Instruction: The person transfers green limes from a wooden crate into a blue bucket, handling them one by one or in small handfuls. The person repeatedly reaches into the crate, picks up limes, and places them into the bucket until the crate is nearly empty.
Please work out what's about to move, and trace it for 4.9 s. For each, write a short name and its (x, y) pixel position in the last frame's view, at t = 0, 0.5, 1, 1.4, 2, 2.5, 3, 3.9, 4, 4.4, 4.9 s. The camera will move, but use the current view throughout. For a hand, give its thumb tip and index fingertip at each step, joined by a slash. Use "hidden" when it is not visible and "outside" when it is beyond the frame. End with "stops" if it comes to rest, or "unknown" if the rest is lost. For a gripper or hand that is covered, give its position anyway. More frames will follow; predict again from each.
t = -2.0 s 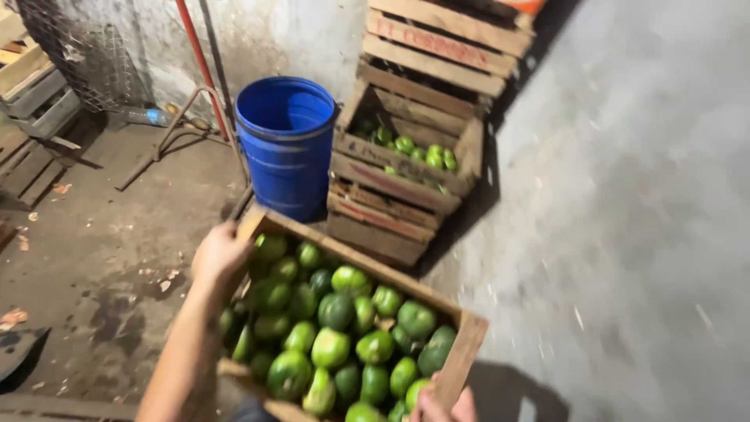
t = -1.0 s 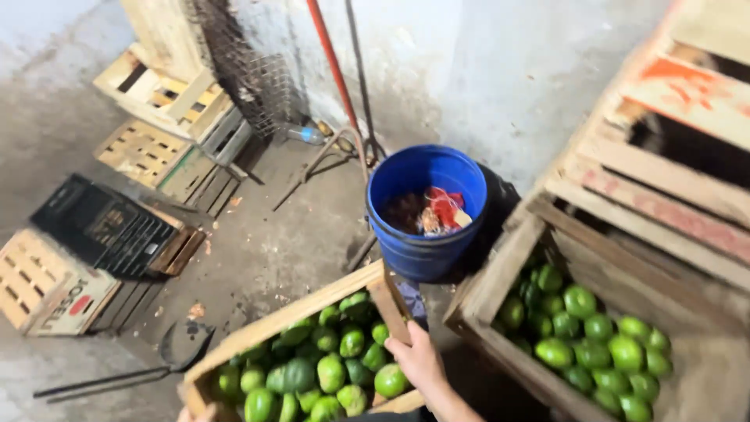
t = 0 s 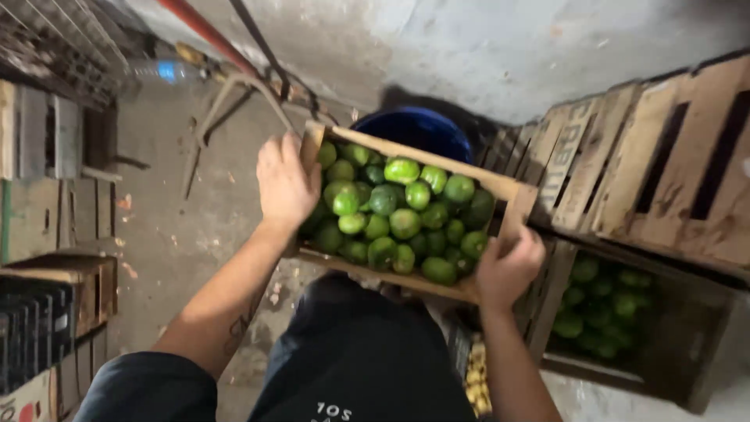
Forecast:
green lime with stem: (404, 223) (414, 226) (496, 324) (561, 383) (608, 365) (521, 172) hidden hidden hidden hidden hidden
yellowish green lime: hidden hidden hidden (489, 302) (571, 369) hidden hidden hidden hidden hidden hidden
dark green lime: hidden hidden hidden hidden hidden hidden hidden (464, 318) (457, 320) (451, 317) (442, 313)
large bright green lime: (343, 198) (343, 198) (343, 198) (343, 198) (343, 198) (343, 198) (343, 198) (344, 184) (347, 185) (421, 265) (447, 264)
left hand: (315, 167)/(292, 134) (395, 277)/(397, 260) (409, 258)/(408, 258) (503, 319)/(488, 293) (415, 279)/(412, 290) (421, 308)/(414, 308) (381, 224)/(390, 210) (344, 217)/(359, 204) (350, 219)/(362, 212) (416, 227)/(423, 269) (430, 277)/(421, 310)
right hand: (498, 238)/(522, 228) (406, 238)/(414, 212) (511, 339)/(496, 292) (580, 402)/(541, 362) (640, 365)/(586, 358) (505, 176)/(541, 154) (447, 260)/(448, 244) (477, 305)/(462, 300) (468, 312)/(458, 302) (404, 291)/(438, 238) (447, 272)/(447, 238)

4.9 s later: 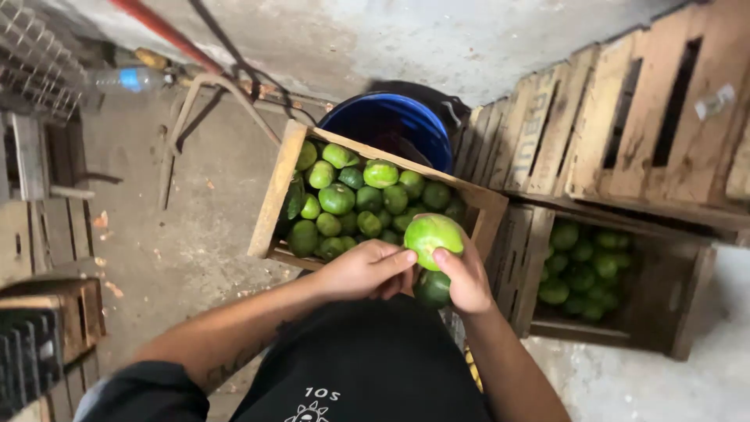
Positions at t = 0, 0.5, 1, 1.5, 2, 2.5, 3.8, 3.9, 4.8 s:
dark green lime: (432, 288) (579, 306) hidden hidden hidden hidden hidden hidden hidden
large bright green lime: (432, 239) (607, 275) hidden hidden hidden hidden hidden hidden hidden
large striped green lime: (336, 198) (336, 198) (336, 198) (336, 198) (344, 201) (415, 253) (424, 277) (445, 237) (426, 282)
pale green lime: hidden hidden hidden hidden hidden hidden (429, 224) (466, 183) hidden
glossy bright green lime: (380, 173) (380, 173) (380, 173) (380, 173) (380, 173) (380, 173) (380, 173) (380, 173) (424, 237)
left hand: (417, 254)/(412, 289) (388, 273)/(385, 263) (412, 322)/(408, 315) (334, 263)/(339, 247) (332, 221)/(333, 205) (355, 198)/(359, 202) (413, 230)/(409, 194) (412, 224)/(406, 179) (414, 241)/(421, 212)
right hand: (432, 247)/(430, 213) (628, 280)/(587, 268) (672, 280)/(663, 275) (545, 275)/(556, 256) (412, 274)/(403, 255) (423, 269)/(424, 219) (413, 248)/(435, 204) (448, 205)/(486, 165) (409, 261)/(435, 203)

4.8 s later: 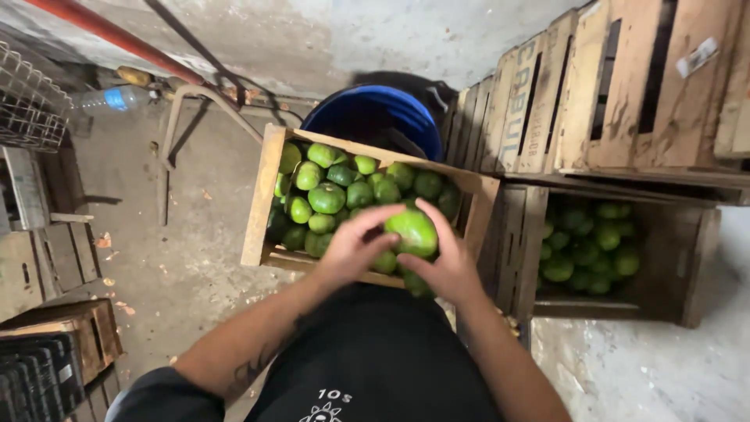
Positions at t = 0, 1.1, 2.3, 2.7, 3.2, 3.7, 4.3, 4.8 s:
light green lime: hidden hidden (358, 226) (406, 120) hidden hidden hidden hidden
left hand: (399, 239)/(403, 209) (327, 258)/(328, 243) (351, 224)/(353, 225) (370, 225)/(374, 215) (391, 260)/(399, 248) (358, 227)/(359, 224) (347, 203)/(344, 176) (333, 213)/(347, 187)
right hand: (395, 260)/(418, 198) (586, 239)/(612, 222) (365, 258)/(363, 203) (406, 148)/(413, 108) (428, 144)/(448, 107) (398, 187)/(409, 166) (378, 238)/(377, 198) (441, 235)/(407, 236)

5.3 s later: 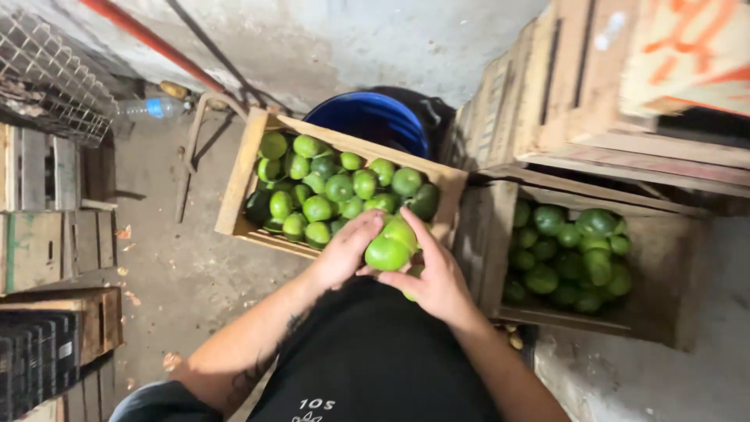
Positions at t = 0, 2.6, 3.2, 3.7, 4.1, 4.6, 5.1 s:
small green lime: hidden hidden (400, 285) (558, 302) hidden hidden hidden
round green lime: hidden (349, 188) (363, 225) (576, 271) (569, 247) hidden hidden
left hand: (380, 220)/(394, 220) (350, 198)/(347, 179) (376, 206)/(386, 197) (406, 272)/(417, 251) (375, 286)/(380, 277) (358, 248)/(367, 221) (372, 197)/(372, 217)
right hand: (384, 277)/(407, 210) (417, 275)/(408, 259) (397, 228)/(364, 242) (599, 268)/(564, 254) (592, 271)/(552, 256) (463, 294)/(460, 270) (364, 242)/(388, 206)

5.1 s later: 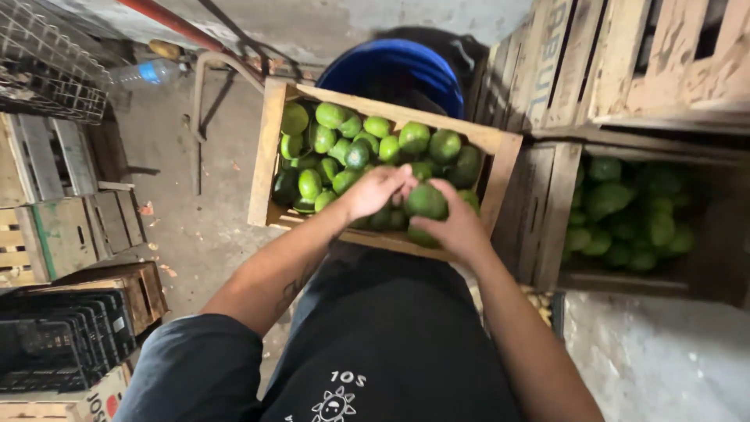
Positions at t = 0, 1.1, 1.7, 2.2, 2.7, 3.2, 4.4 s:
deep green lime: (427, 202) (446, 251) (518, 290) (621, 325) (606, 300) hidden hidden
deep green lime: hidden (443, 207) (511, 246) (619, 281) (598, 254) hidden hidden
dark green lime: (357, 155) (363, 150) (460, 209) hidden hidden hidden hidden
left hand: (411, 170)/(410, 192) (370, 169)/(365, 146) (465, 178)/(465, 184) (617, 277)/(642, 245) (577, 319)/(587, 263) (343, 254)/(354, 239) (365, 198)/(366, 174)
right hand: (406, 223)/(429, 179) (460, 195)/(430, 222) (533, 239)/(497, 265) (635, 287)/(597, 276) (608, 259)/(586, 246) (602, 247)/(598, 237) (471, 205)/(450, 201)

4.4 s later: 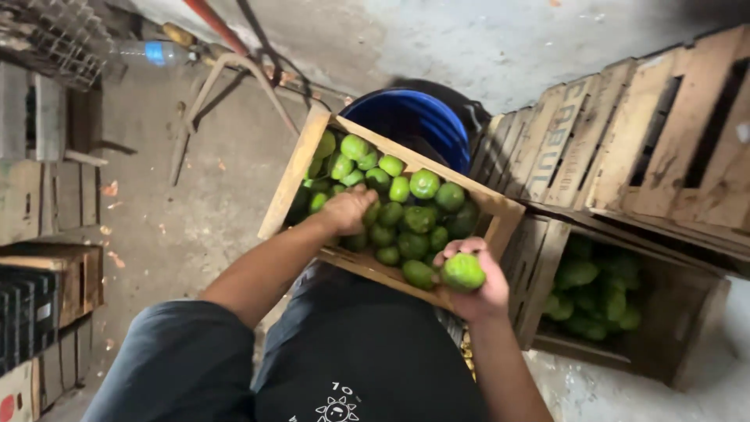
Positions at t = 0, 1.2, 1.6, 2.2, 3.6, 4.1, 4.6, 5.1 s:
bright green lime: (463, 271) (592, 327) hidden hidden hidden hidden hidden hidden
green lime: (370, 212) (607, 305) hidden hidden hidden hidden hidden hidden
large round green lime: hidden hidden hidden hidden hidden hidden (390, 217) (408, 236)
left hand: (369, 224)/(373, 202) (450, 315)/(453, 306) (418, 289)/(419, 284) (348, 218)/(348, 219) (425, 140)/(422, 113) (388, 210)/(401, 197) (395, 209)/(404, 201) (391, 221)/(403, 213)
right hand: (485, 256)/(465, 247) (616, 304)/(611, 287) (586, 301)/(554, 293) (464, 244)/(456, 246) (412, 231)/(411, 202) (482, 142)/(515, 118) (410, 240)/(415, 236) (405, 237)/(413, 220)

